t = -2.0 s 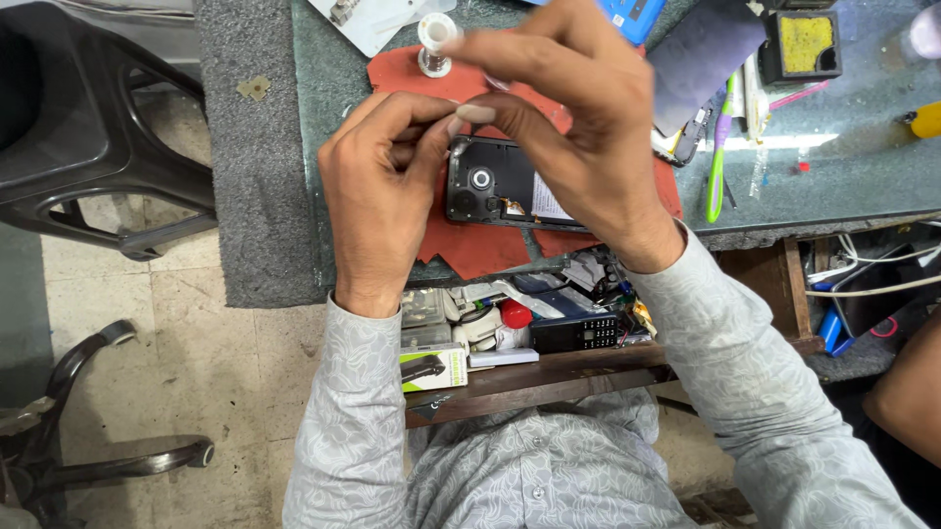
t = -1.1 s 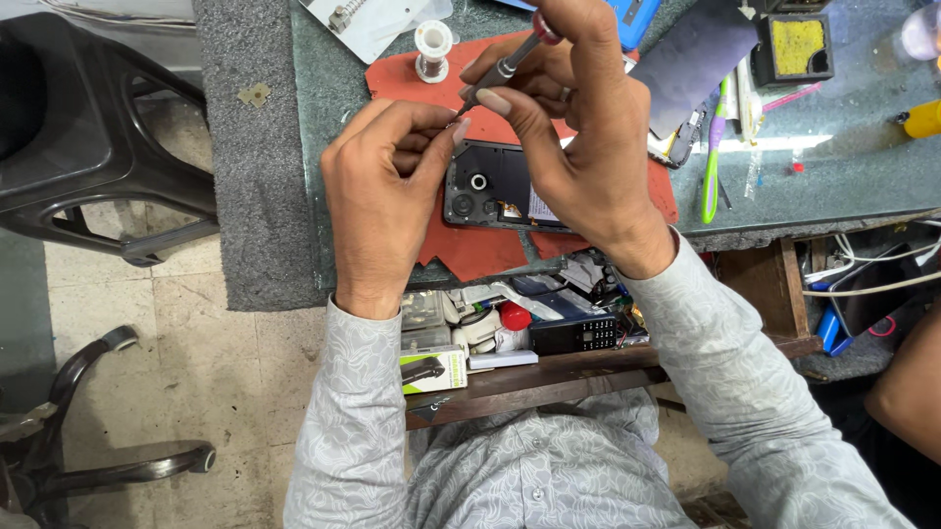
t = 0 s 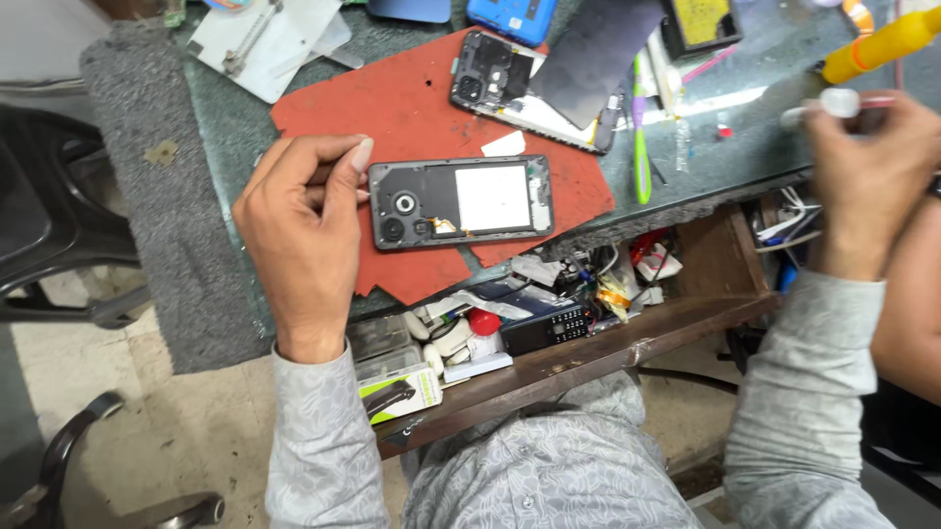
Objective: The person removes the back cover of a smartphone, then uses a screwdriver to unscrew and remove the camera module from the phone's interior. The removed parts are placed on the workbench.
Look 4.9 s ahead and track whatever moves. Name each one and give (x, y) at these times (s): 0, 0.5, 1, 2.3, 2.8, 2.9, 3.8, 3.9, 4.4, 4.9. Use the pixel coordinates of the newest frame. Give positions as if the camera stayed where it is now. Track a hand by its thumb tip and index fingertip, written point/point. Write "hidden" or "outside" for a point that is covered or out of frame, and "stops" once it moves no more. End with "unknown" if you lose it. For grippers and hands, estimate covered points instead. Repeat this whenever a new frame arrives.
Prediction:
silver precision screwdriver with red cap: (838, 109) (750, 148) (582, 222) (372, 187) (387, 186) (385, 185) (372, 181) (372, 200) (408, 147) (402, 168)
opened black smartphone with white battery label: (460, 201) (460, 201) (460, 201) (444, 220) stops
left hand: (360, 145)/(358, 147) (361, 144)/(359, 148) (373, 155)/(364, 156) (356, 167)/(363, 154) (370, 165)/(357, 160) (365, 164)/(355, 157) (359, 163)/(362, 161) (365, 162)/(359, 160) (366, 156)/(364, 154) (371, 154)/(366, 157)
right hand: (820, 119)/(845, 103) (882, 76)/(865, 64) (542, 208)/(522, 209) (391, 210)/(324, 151) (388, 205)/(344, 156) (374, 207)/(334, 152) (407, 197)/(332, 151) (387, 213)/(328, 148) (416, 156)/(401, 70) (399, 184)/(375, 108)

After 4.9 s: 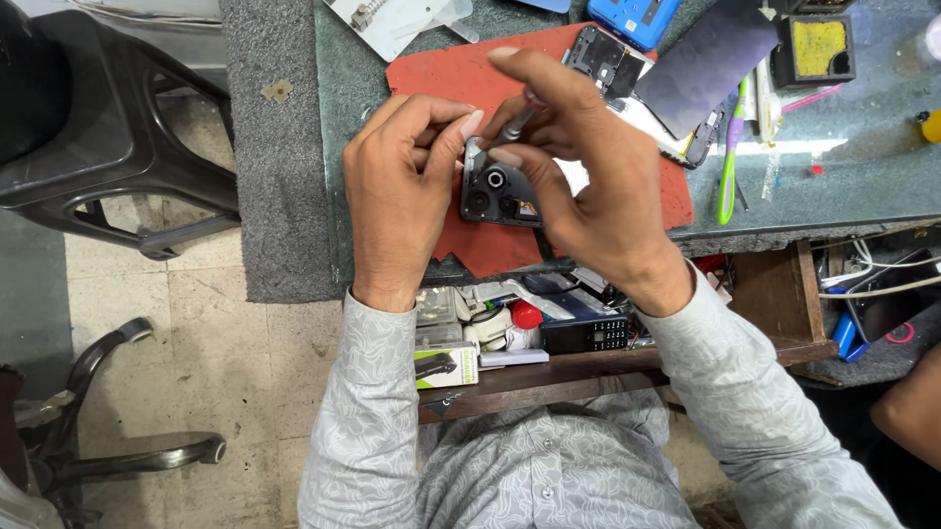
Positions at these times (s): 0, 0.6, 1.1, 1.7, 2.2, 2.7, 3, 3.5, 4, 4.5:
silver precision screwdriver with red cap: (513, 128) (534, 84) (525, 107) (478, 109) (473, 109) (482, 109) (476, 109) (491, 90) (506, 94) (528, 66)
left hand: (473, 115)/(466, 118) (485, 129)/(470, 124) (454, 111)/(459, 111) (449, 111)/(458, 106) (457, 117)/(451, 118) (454, 114)/(457, 108) (447, 118)/(454, 110) (455, 114)/(455, 111) (455, 115)/(455, 110) (468, 121)/(462, 115)
right hand: (501, 145)/(509, 62) (524, 91)/(576, 19) (505, 122)/(538, 47) (488, 129)/(453, 56) (485, 114)/(453, 47) (468, 117)/(447, 58) (469, 127)/(448, 62) (480, 121)/(483, 11) (489, 124)/(516, 23) (494, 82)/outside

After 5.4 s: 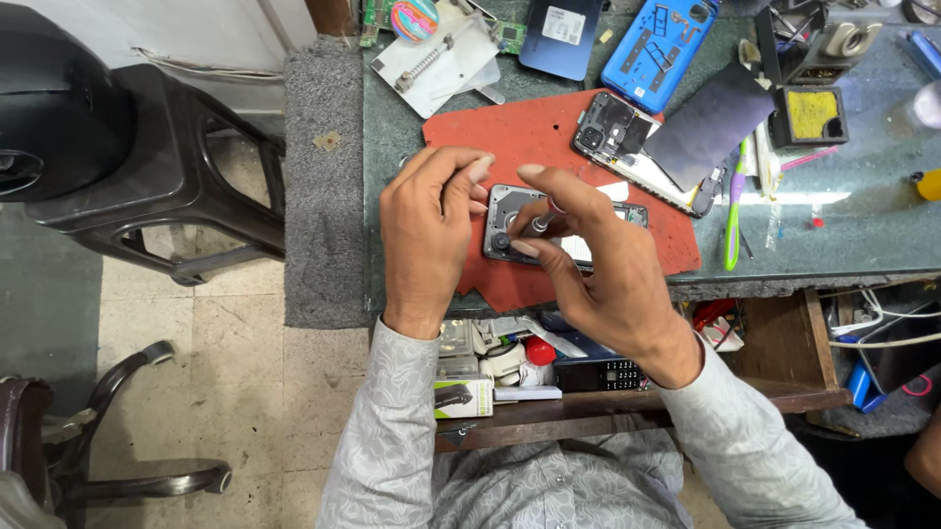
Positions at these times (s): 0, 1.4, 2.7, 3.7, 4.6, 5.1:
silver precision screwdriver with red cap: (540, 223) (511, 246) (563, 199) (541, 221) (551, 216) (536, 218)
left hand: (477, 162)/(486, 163) (477, 178)/(481, 177) (501, 183)/(494, 179) stops
right hand: (527, 244)/(533, 167) (525, 255)/(491, 219) (551, 221)/(570, 138) (536, 242)/(537, 169) (538, 240)/(550, 168) (527, 238)/(537, 176)

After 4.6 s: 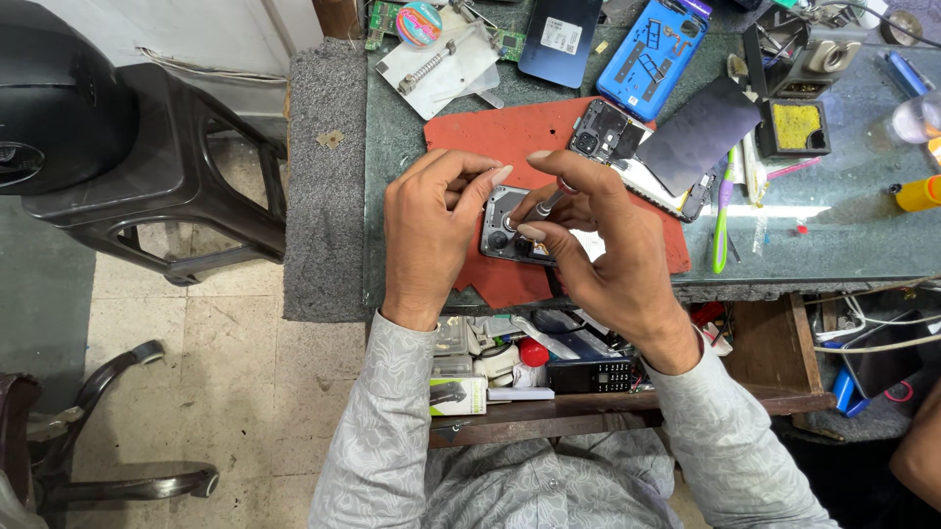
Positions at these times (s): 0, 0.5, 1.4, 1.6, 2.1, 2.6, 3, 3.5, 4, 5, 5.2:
silver precision screwdriver with red cap: (544, 207) (530, 208) (499, 226) (498, 224) (498, 218) (534, 188) (565, 162) (552, 139) (557, 206) (546, 214) (547, 214)
left hand: (501, 171)/(491, 173) (500, 171)/(492, 174) (496, 180)/(494, 168) (497, 180)/(493, 172) (481, 192)/(493, 172) (494, 171)/(491, 168) (499, 167)/(492, 166) (512, 173)/(497, 172) (489, 159)/(489, 164) stops
right hand: (532, 231)/(544, 159) (521, 229)/(531, 167) (506, 245)/(477, 197) (521, 231)/(475, 194) (503, 237)/(480, 203) (526, 221)/(481, 175) (544, 180)/(584, 108) (544, 146)/(586, 87) (543, 212)/(579, 145) (531, 227)/(550, 166) (533, 228)/(551, 167)

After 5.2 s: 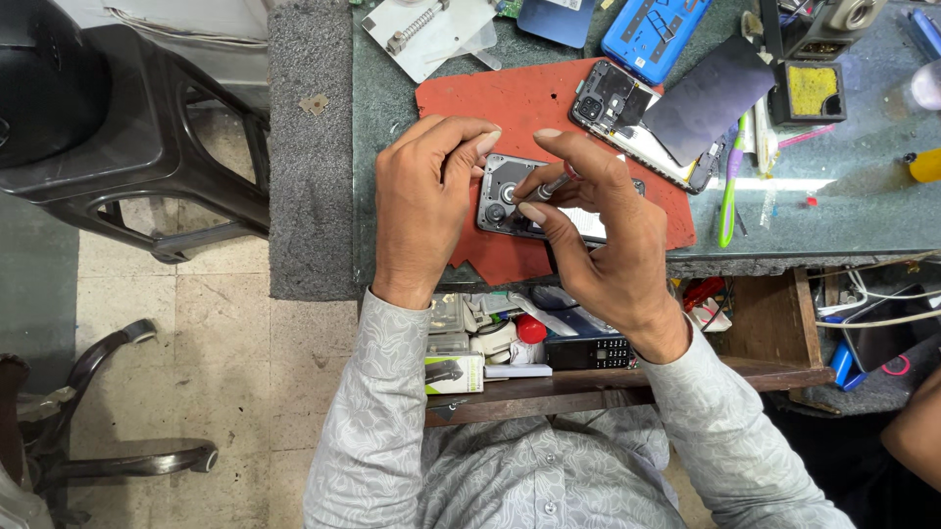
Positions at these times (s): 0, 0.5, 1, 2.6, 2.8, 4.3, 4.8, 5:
silver precision screwdriver with red cap: (545, 190) (549, 181) (553, 172) (757, 146) (782, 150) (364, 277) (366, 275) (404, 266)
right hand: (530, 205)/(549, 137) (531, 214)/(503, 174) (537, 188)/(558, 111) (740, 150)/(836, 116) (748, 154)/(841, 119) (361, 306)/(332, 229) (367, 306)/(341, 231) (398, 296)/(385, 221)

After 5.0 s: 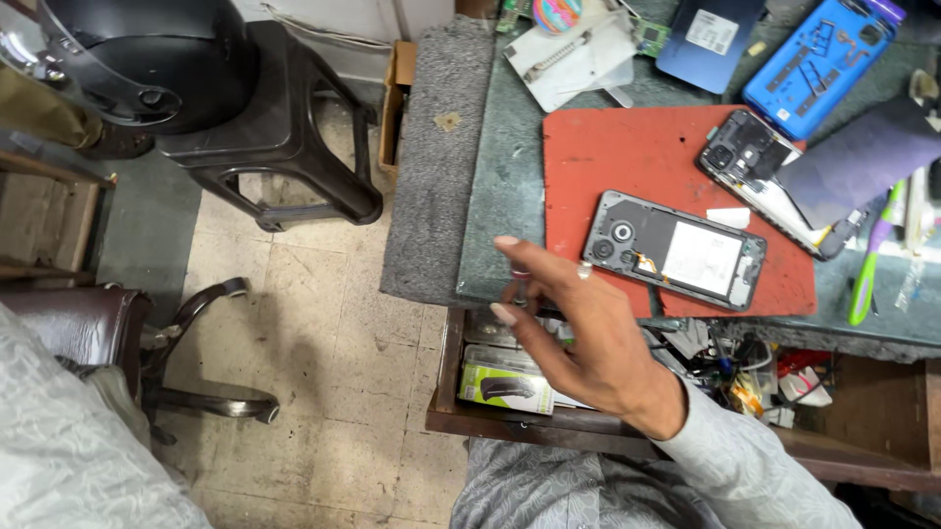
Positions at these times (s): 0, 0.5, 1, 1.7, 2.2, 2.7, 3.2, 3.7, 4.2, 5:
silver precision screwdriver with red cap: (519, 287) (777, 300) (893, 336) (868, 320) (732, 299) (745, 300) (747, 299) (751, 302) (750, 301) (740, 301)
paper cup of tea: hidden (162, 21) (522, 83) (512, 81) (522, 83) stops
right hand: (505, 313)/(511, 242) (759, 292)/(839, 244) (880, 327)/outside (865, 311)/outside (733, 305)/(797, 294) (744, 303)/(805, 295) (745, 304)/(802, 295) (745, 306)/(804, 295) (740, 308)/(803, 294) (732, 308)/(791, 294)

